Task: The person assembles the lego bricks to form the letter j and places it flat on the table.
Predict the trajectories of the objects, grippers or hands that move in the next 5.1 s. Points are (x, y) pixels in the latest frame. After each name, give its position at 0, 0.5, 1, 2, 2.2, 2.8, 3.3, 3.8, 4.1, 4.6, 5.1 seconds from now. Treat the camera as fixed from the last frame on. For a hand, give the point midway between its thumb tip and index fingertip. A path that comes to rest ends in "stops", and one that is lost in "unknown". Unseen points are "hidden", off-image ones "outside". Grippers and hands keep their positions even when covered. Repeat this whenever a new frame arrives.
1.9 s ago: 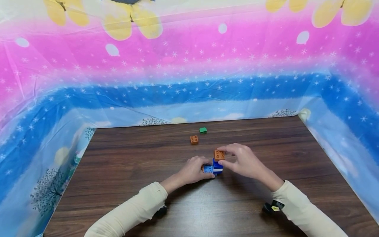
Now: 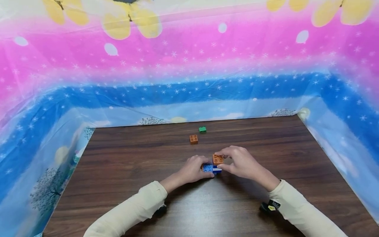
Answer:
orange square lego brick: (194, 139) (194, 139) (194, 139) (194, 139) (194, 139) (194, 139) (194, 139) (193, 139) (194, 140) (198, 137) (207, 135)
right hand: (212, 158) (212, 158) (212, 159) (212, 140) (208, 138) (197, 136) (192, 137) (190, 138) (190, 138) (195, 136) (202, 134)

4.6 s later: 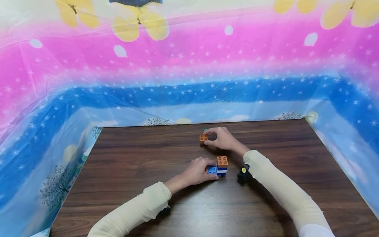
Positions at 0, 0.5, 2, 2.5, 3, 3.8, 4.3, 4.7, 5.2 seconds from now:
orange square lego brick: (203, 138) (212, 137) (221, 151) (223, 156) stops
right hand: (200, 137) (207, 136) (217, 150) (219, 154) (219, 156) stops

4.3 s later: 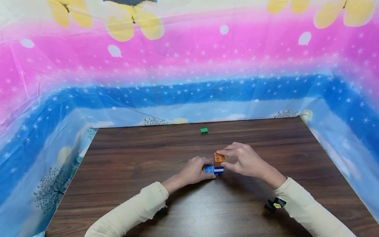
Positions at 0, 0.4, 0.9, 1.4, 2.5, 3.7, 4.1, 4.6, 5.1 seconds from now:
orange square lego brick: (219, 165) (219, 165) (219, 165) (218, 166) (217, 155) (215, 145) stops
orange square lego brick: (220, 157) (220, 158) (219, 158) (220, 158) (218, 147) (215, 140) (214, 140) stops
blue, white and orange lego assembly: (214, 170) (214, 171) (215, 171) (214, 171) (213, 167) (212, 161) stops
left hand: (211, 167) (211, 167) (212, 167) (204, 166) (199, 164) (198, 158) stops
right hand: (215, 156) (214, 156) (215, 158) (215, 158) (214, 147) (210, 139) (209, 139) (209, 141) (210, 136)

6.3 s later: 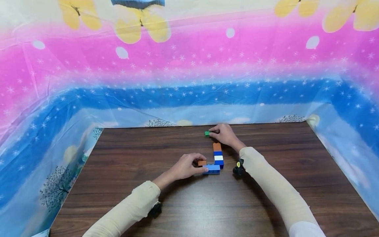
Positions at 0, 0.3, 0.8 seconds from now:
small green lego brick: (207, 134) (210, 135) (214, 139)

